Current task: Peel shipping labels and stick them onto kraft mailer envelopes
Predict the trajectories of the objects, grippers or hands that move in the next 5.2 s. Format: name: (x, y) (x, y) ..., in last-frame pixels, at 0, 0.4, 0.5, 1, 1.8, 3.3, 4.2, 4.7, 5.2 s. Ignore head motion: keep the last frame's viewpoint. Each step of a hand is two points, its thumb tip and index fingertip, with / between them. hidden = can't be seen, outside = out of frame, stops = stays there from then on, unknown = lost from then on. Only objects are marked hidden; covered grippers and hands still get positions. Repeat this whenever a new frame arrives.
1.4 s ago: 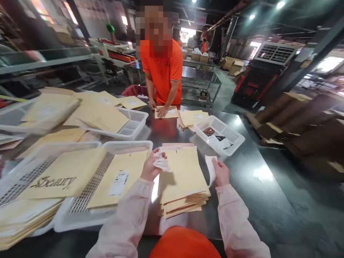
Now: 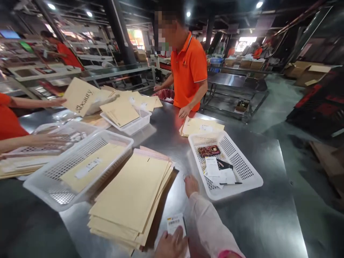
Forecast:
white shipping label: (177, 231) (179, 227) (182, 221) (183, 217) stops
white pen with black ends: (230, 183) (226, 184) (224, 183) (215, 192) (198, 210) stops
left hand: (186, 254)/(186, 235) (184, 254)/(185, 240) (188, 245)/(187, 232) (186, 225)/(188, 217) stops
right hand: (184, 180)/(183, 182) (223, 170)/(222, 171) (226, 176)/(224, 177) unknown

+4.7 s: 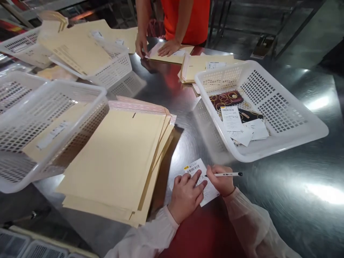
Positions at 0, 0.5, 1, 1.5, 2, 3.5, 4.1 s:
white pen with black ends: (224, 175) (223, 173) (227, 174) (225, 173) (224, 172) hidden (217, 206)
left hand: (202, 188)/(207, 182) (202, 189)/(207, 182) (202, 189)/(207, 182) (202, 189)/(208, 182) (201, 189)/(207, 182) (196, 190)/(209, 178) (189, 182)/(194, 169)

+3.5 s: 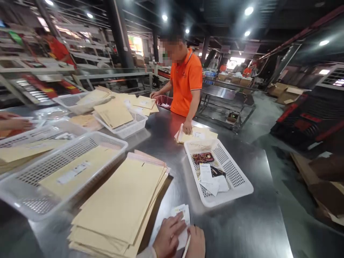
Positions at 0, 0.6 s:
white shipping label: (181, 222) (180, 229)
left hand: (172, 235)/(184, 223) (168, 224)/(173, 213)

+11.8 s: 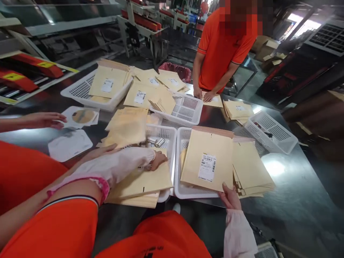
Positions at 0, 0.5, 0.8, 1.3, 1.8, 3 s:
labeled kraft mailer envelope: (207, 159) (211, 163) (214, 165) (222, 169) (225, 171) (223, 162)
labeled kraft mailer envelope: hidden (157, 181) (152, 174) (180, 149) (183, 152) (197, 154)
right hand: (223, 181)/(225, 179) (227, 188)/(231, 181) (230, 191)/(234, 184) (231, 195)/(233, 186) (233, 196)/(234, 190) (219, 175)/(224, 169)

